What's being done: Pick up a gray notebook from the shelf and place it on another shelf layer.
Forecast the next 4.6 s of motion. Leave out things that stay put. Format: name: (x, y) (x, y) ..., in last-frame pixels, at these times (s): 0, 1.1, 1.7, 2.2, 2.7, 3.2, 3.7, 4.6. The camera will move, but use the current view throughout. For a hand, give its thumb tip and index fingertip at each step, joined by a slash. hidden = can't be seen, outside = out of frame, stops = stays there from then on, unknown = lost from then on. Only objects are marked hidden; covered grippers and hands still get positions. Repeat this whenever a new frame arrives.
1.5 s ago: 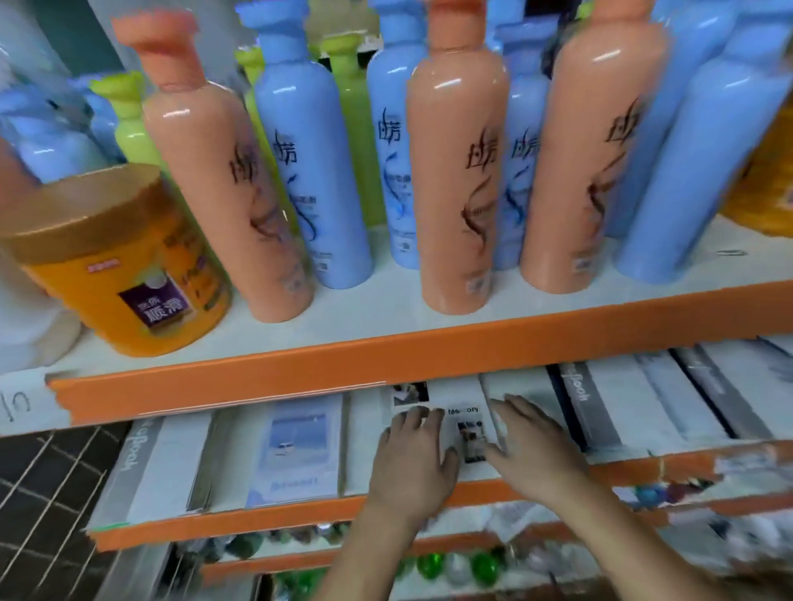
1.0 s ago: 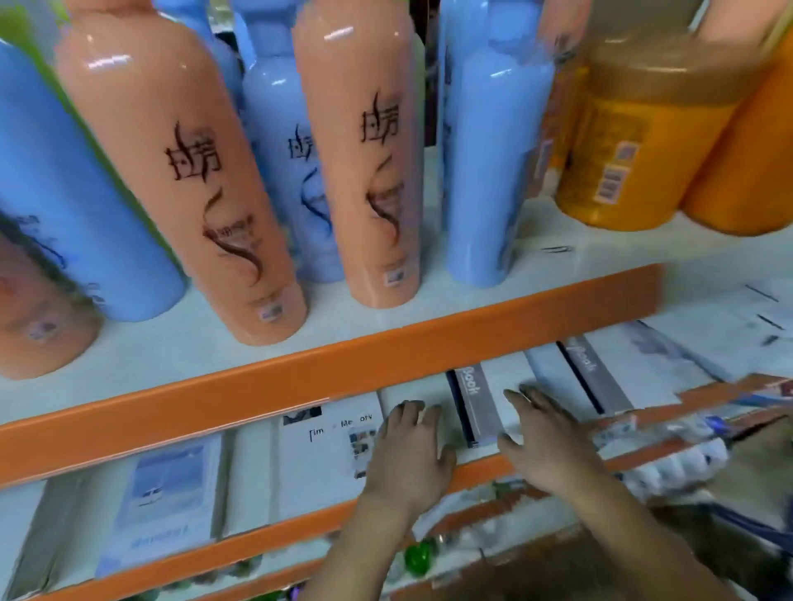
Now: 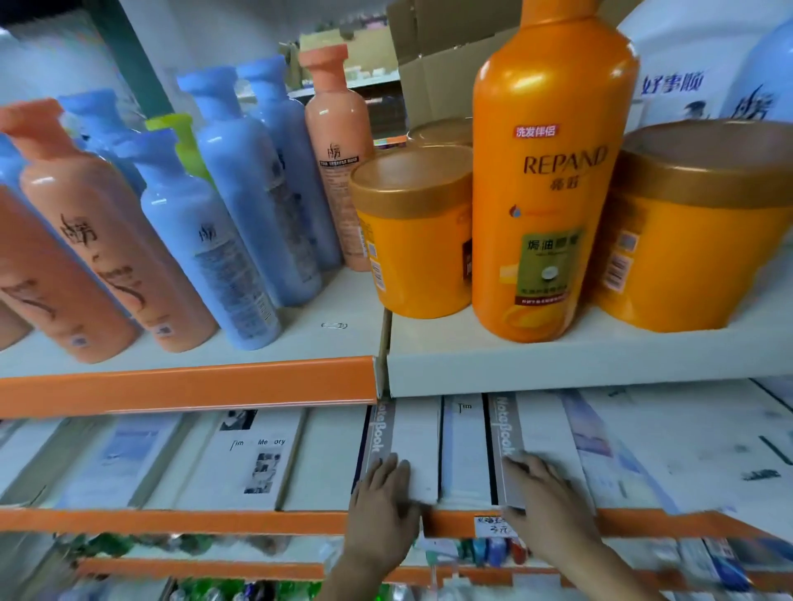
gray and white notebook: (535, 449) (455, 462) (431, 497) (322, 497) (75, 570) (94, 516) (81, 485) outside
gray and white notebook: (403, 449) (400, 457) (383, 450) hidden hidden hidden hidden hidden
left hand: (417, 499)/(404, 455) (394, 494)/(380, 476) (382, 510)/(386, 491) (270, 518)/(271, 488) outside/(4, 572) (41, 565)/(33, 520) (25, 512)/(25, 475) outside
right hand: (501, 501)/(502, 448) (456, 505)/(451, 463) (463, 506)/(470, 497) (362, 485)/(363, 462) (144, 554)/(139, 522) (150, 506)/(143, 472) (130, 482)/(127, 437) outside/(9, 438)

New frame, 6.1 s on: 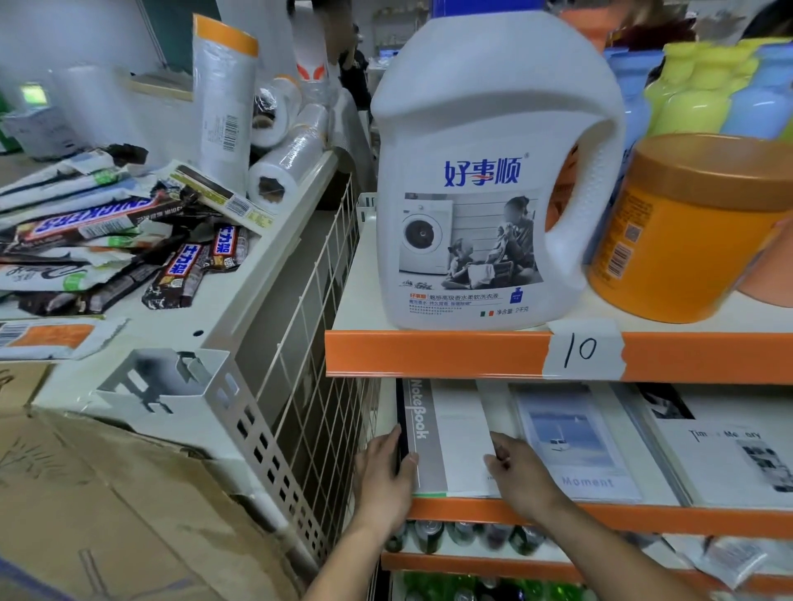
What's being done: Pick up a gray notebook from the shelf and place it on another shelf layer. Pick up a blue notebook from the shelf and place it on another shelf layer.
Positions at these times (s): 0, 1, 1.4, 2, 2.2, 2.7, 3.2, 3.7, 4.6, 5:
left hand: (410, 447)/(395, 418) (472, 459)/(458, 402) (554, 466)/(539, 409) outside outside outside outside outside outside outside
right hand: (488, 455)/(472, 440) (540, 468)/(545, 402) (633, 483)/(634, 416) outside outside outside outside outside outside outside

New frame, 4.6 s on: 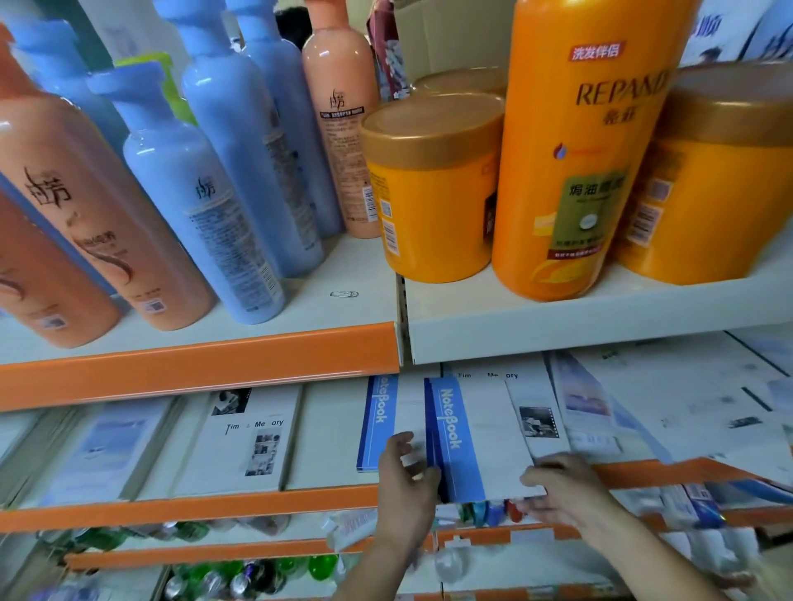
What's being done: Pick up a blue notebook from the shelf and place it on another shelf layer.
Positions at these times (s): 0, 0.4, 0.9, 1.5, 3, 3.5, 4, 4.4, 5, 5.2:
blue and white notebook: (481, 437) (455, 447) (393, 441) (140, 503) outside outside outside stops
left hand: (430, 469)/(420, 438) (414, 457)/(406, 432) (341, 451)/(339, 424) (29, 563)/(34, 521) outside outside outside outside outside outside
right hand: (524, 489)/(529, 478) (498, 475)/(497, 458) (439, 467)/(435, 447) (160, 520)/(165, 505) outside outside outside outside outside outside

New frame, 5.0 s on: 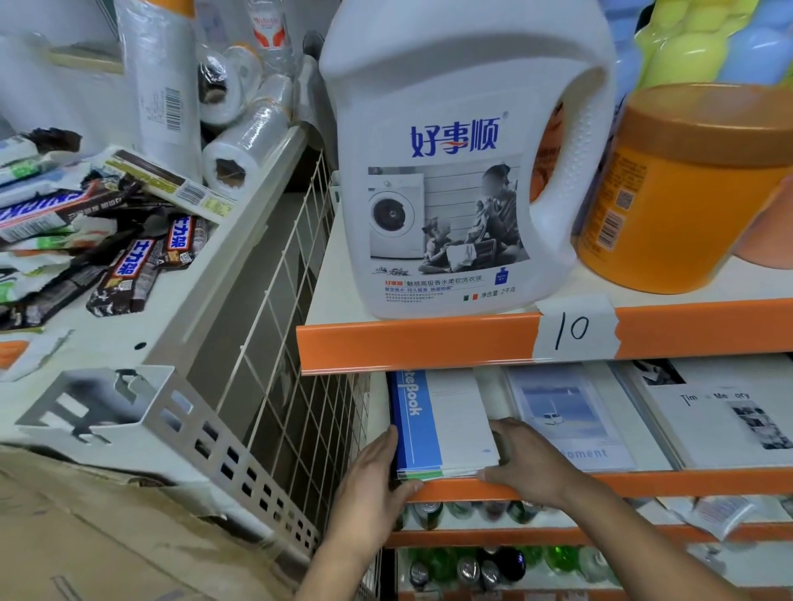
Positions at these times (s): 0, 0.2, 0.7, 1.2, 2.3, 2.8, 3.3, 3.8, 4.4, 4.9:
left hand: (420, 478)/(391, 415) (417, 475)/(393, 416) (413, 477)/(399, 416) (411, 471)/(400, 406) (422, 455)/(396, 408) (419, 454)/(400, 416) (424, 460)/(401, 416) (434, 452)/(409, 405) (728, 463)/(679, 404) outside
right hand: (476, 473)/(470, 428) (476, 475)/(470, 434) (472, 472)/(475, 434) (468, 473)/(470, 433) (468, 467)/(463, 431) (466, 465)/(467, 435) (469, 465)/(467, 433) (506, 462)/(506, 417) (781, 460)/(758, 380) outside

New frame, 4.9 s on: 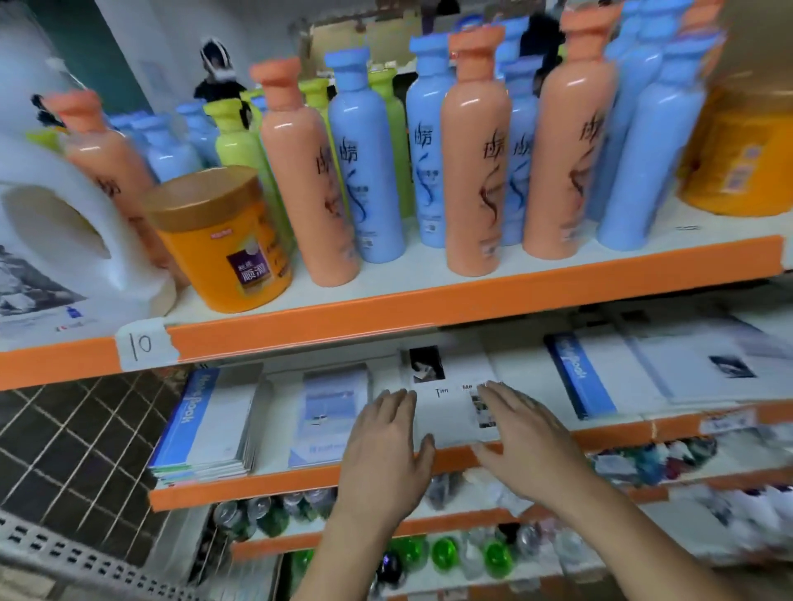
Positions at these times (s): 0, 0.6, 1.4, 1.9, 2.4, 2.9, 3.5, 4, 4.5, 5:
blue and white notebook: (603, 372) (603, 372) (621, 370) (669, 360) (682, 372) (595, 377) (348, 486) (253, 437) (201, 416) (190, 426)
left hand: (429, 430)/(411, 386) (561, 409)/(539, 374) (636, 401)/(581, 384) (700, 408)/(649, 377) (672, 397)/(643, 377) (566, 398)/(555, 380) (300, 541)/(295, 514) (204, 471)/(205, 455) (163, 418)/(167, 403) (160, 433)/(170, 420)
right hand: (471, 432)/(478, 373) (605, 402)/(607, 357) (677, 398)/(673, 392) (707, 377)/(705, 377) (725, 394)/(715, 380) (641, 404)/(618, 367) (399, 484)/(376, 467) (300, 444)/(290, 427) (237, 422)/(228, 407) (227, 440)/(220, 417)

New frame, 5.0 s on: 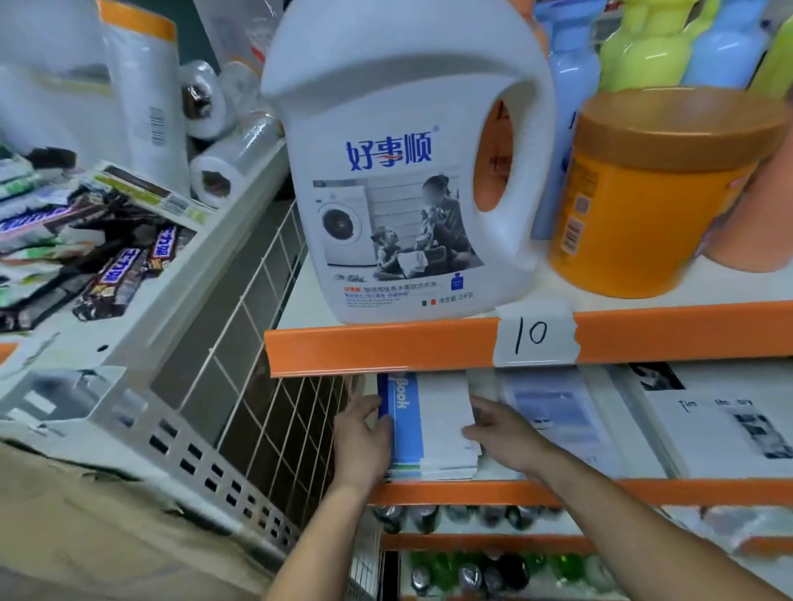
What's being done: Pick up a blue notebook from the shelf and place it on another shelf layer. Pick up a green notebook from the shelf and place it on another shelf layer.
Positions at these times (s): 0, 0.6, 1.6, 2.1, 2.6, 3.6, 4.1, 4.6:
left hand: (385, 418)/(394, 404) (376, 418)/(400, 427) (370, 406)/(406, 407) (378, 395)/(399, 393) (390, 396)/(399, 386) (614, 448)/(577, 396) outside outside
right hand: (467, 436)/(446, 406) (474, 423)/(482, 445) (465, 390)/(464, 386) (456, 395)/(449, 387) (459, 388)/(456, 384) (667, 445)/(660, 385) outside outside

